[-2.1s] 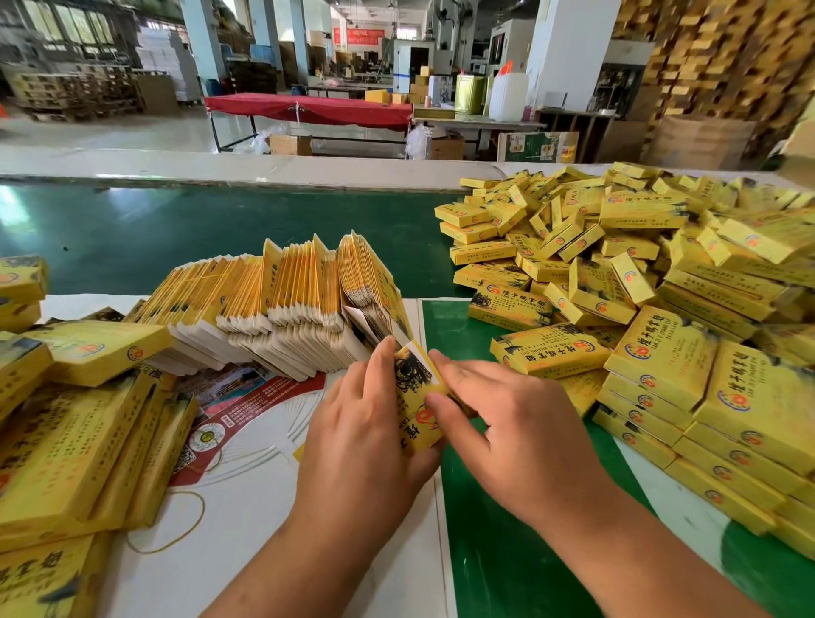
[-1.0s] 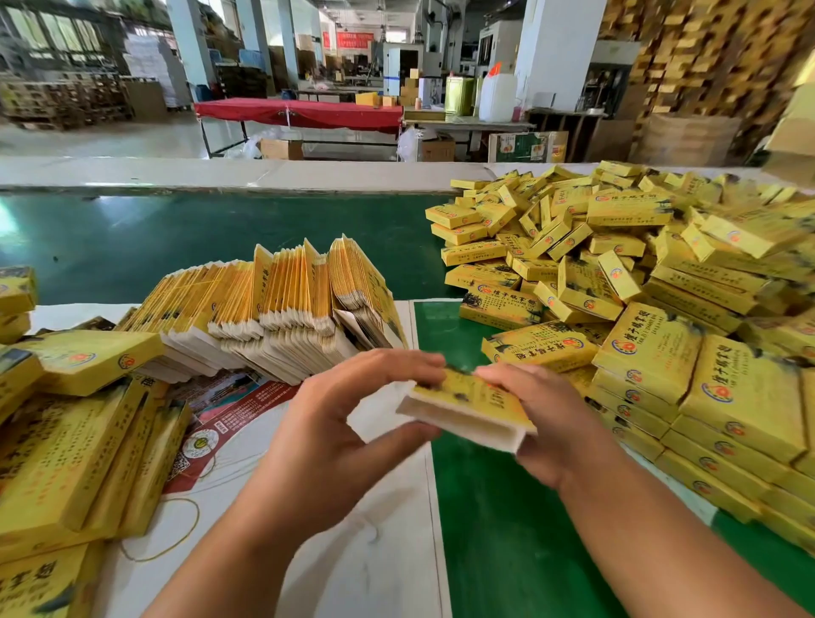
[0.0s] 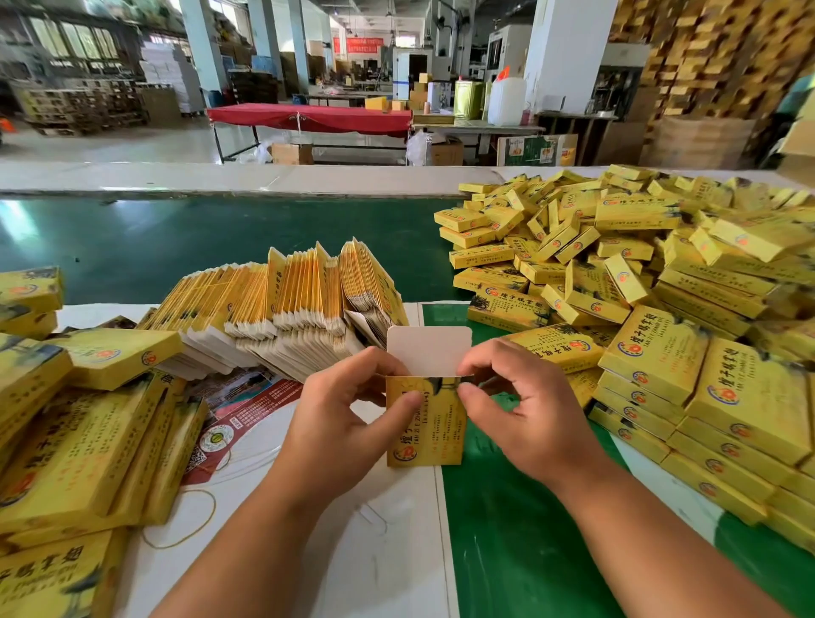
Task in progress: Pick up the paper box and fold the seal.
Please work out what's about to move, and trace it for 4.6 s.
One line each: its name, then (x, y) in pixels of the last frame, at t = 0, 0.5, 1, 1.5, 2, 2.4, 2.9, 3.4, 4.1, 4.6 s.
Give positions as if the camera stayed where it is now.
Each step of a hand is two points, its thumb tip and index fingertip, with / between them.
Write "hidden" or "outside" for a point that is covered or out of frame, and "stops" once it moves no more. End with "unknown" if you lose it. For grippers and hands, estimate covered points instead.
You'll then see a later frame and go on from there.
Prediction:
yellow paper box: (427, 418) (429, 415) (431, 417) (425, 412) (435, 397) (430, 398) (418, 413) (525, 337) (699, 293) hidden
left hand: (422, 391)/(414, 385) (406, 387)/(410, 333) (407, 376)/(410, 372) (449, 399)/(415, 346) (461, 443)/(425, 352) (468, 432)/(414, 326) (447, 415)/(434, 353) (443, 398)/(399, 312) (441, 413)/(432, 368) (406, 381)/(401, 371)
right hand: (458, 382)/(456, 382) (460, 377)/(452, 331) (458, 376)/(451, 371) (451, 374)/(457, 375) (462, 360)/(451, 360) (450, 365)/(437, 369) (434, 391)/(417, 358) (557, 319)/(540, 271) (684, 294)/(722, 287) (469, 281)/(476, 283)

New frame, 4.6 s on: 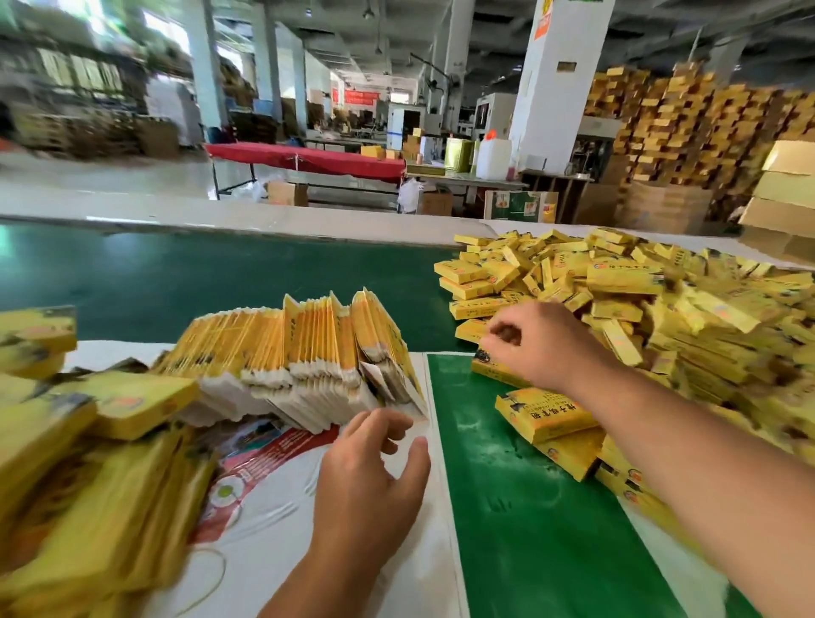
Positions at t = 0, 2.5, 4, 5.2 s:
yellow paper box: hidden (452, 494) (449, 511) (442, 497)
left hand: (426, 437)/(421, 427) (490, 515)/(499, 486) (413, 411)/(425, 450) (466, 479)/(490, 455)
right hand: (483, 339)/(487, 341) (483, 426)/(476, 401) (480, 426)/(459, 465) (494, 425)/(494, 400)

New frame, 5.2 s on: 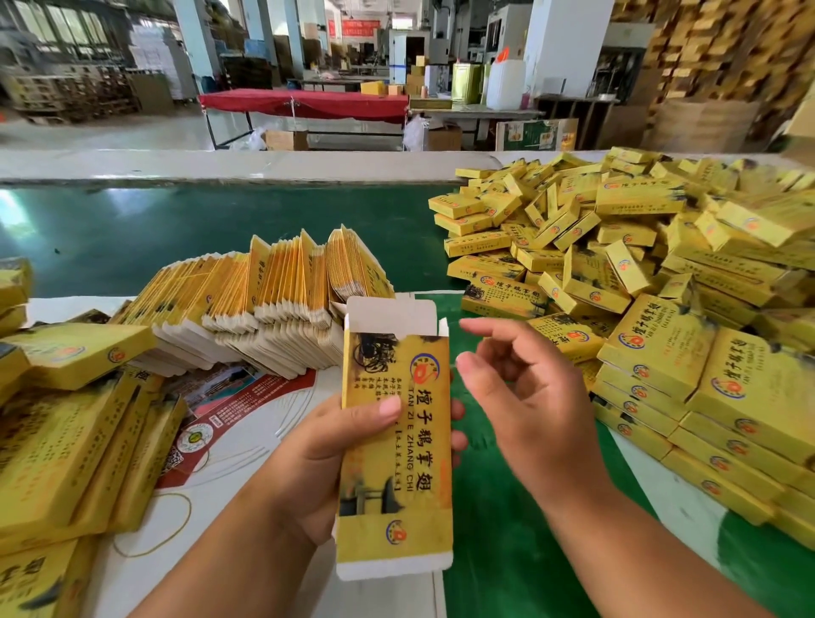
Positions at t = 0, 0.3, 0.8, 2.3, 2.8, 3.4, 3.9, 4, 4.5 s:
yellow paper box: (396, 436) (407, 458) (444, 472) (419, 487) (398, 470) (433, 395) (417, 399) (413, 400) (467, 401)
left hand: (415, 415)/(457, 390) (429, 450)/(477, 421) (441, 413)/(424, 355) (407, 385)/(405, 398) (424, 387)/(403, 355) (456, 455)/(417, 350) (454, 445)/(410, 356) (455, 445)/(407, 350) (447, 423)/(449, 358)
right hand: (460, 357)/(461, 329) (453, 377)/(456, 392) (479, 344)/(474, 404) (432, 392)/(424, 382) (430, 383)/(434, 386) (466, 348)/(468, 374) (438, 368)/(425, 347) (433, 377)/(422, 345) (471, 368)/(460, 373)

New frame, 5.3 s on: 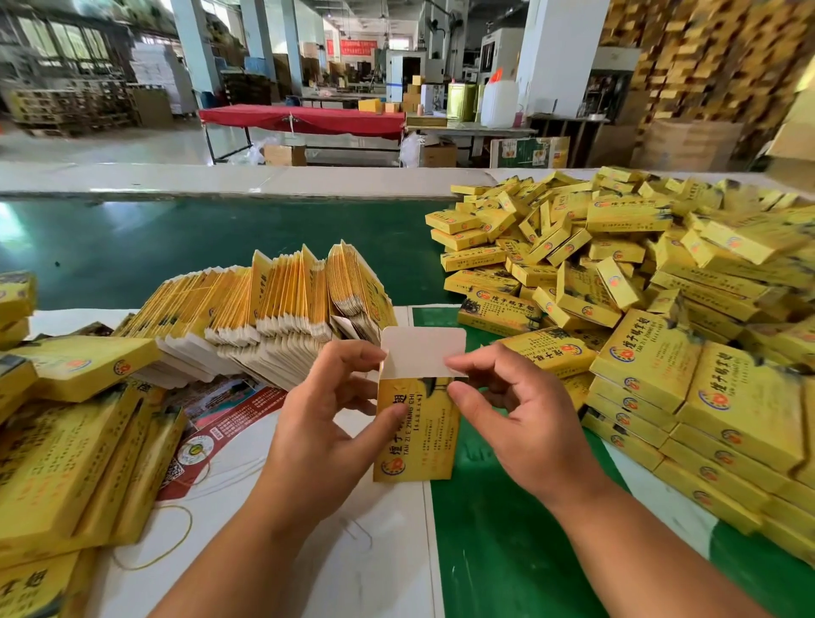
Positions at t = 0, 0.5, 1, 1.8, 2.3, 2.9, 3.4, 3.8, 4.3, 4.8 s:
yellow paper box: (419, 424) (413, 436) (413, 433) (407, 433) (411, 432) (420, 409) (423, 412) (411, 407) (435, 428) (693, 347)
left hand: (410, 406)/(387, 365) (404, 394)/(395, 403) (396, 402)/(381, 332) (393, 392)/(400, 384) (399, 394)/(389, 358) (460, 451)/(418, 380) (468, 453)/(412, 349) (452, 434)/(415, 335) (406, 393)/(424, 355) (429, 414)/(435, 382)
right hand: (451, 383)/(443, 362) (444, 386)/(439, 404) (444, 389)/(444, 339) (442, 387)/(432, 376) (433, 389)/(439, 388) (434, 373)/(429, 364) (442, 372)/(427, 381) (429, 387)/(418, 354) (441, 392)/(442, 382) (711, 358)/(716, 325)

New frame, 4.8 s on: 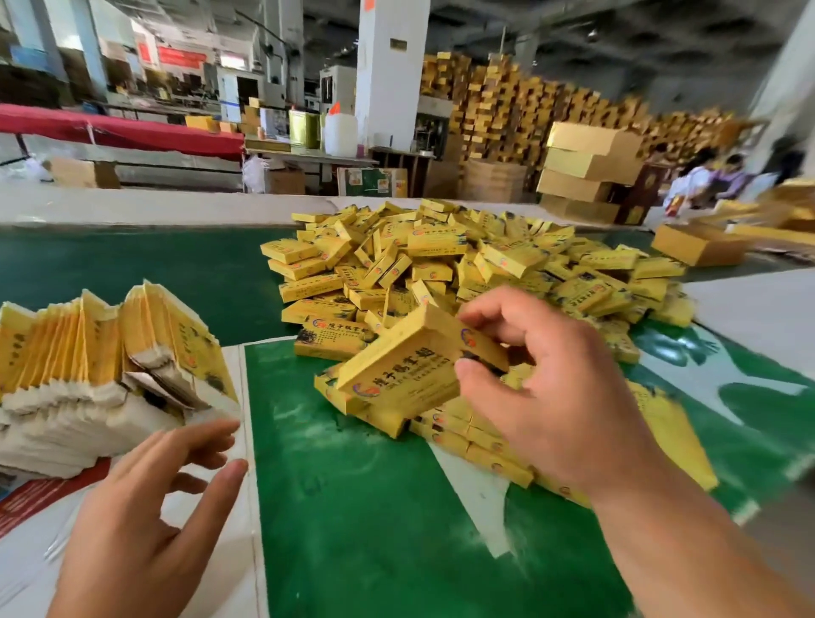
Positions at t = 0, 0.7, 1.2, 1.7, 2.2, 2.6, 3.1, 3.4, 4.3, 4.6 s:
yellow paper box: (414, 363) (530, 318) (488, 285) (468, 326) stops
yellow paper box: hidden hidden hidden (183, 343) (188, 351) (157, 340) (169, 453) (177, 534) (223, 501) (233, 487)
left hand: (239, 463)/(246, 426) (254, 466)/(256, 463) (250, 475)/(255, 466) (206, 456)/(209, 461) (202, 450)/(204, 456) (133, 422)/(187, 439) unknown
right hand: (455, 363)/(454, 337) (524, 310)/(541, 304) (475, 269)/(479, 290) (205, 406)/(228, 343) (243, 376)/(256, 398) (280, 330)/(273, 313) (310, 401)/(261, 389) (260, 437)/(227, 395) (240, 439)/(252, 403) (226, 449)/(227, 438)

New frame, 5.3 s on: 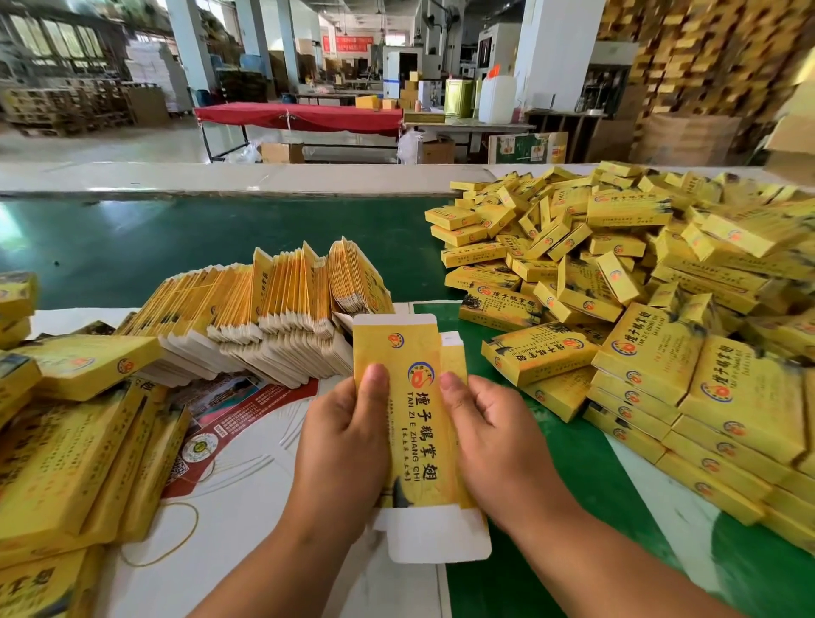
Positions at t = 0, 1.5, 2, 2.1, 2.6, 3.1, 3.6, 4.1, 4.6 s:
yellow paper box: (420, 433) (408, 448) (437, 471) (436, 475) (462, 497) (431, 477) (431, 486) (419, 498) (425, 416)
left hand: (384, 366)/(423, 380) (430, 471)/(464, 423) (431, 407)/(408, 347) (436, 413)/(421, 356) (438, 415)/(437, 426) (419, 407)/(411, 373) (406, 371)/(411, 401) (412, 400)/(415, 385) (464, 461)/(424, 385)
right hand: (443, 379)/(420, 402) (452, 393)/(449, 362) (471, 364)/(480, 408) (471, 365)/(482, 411) (463, 375)/(482, 417) (454, 397)/(438, 365) (441, 403)/(431, 380) (440, 403)/(428, 402) (442, 379)/(439, 394)

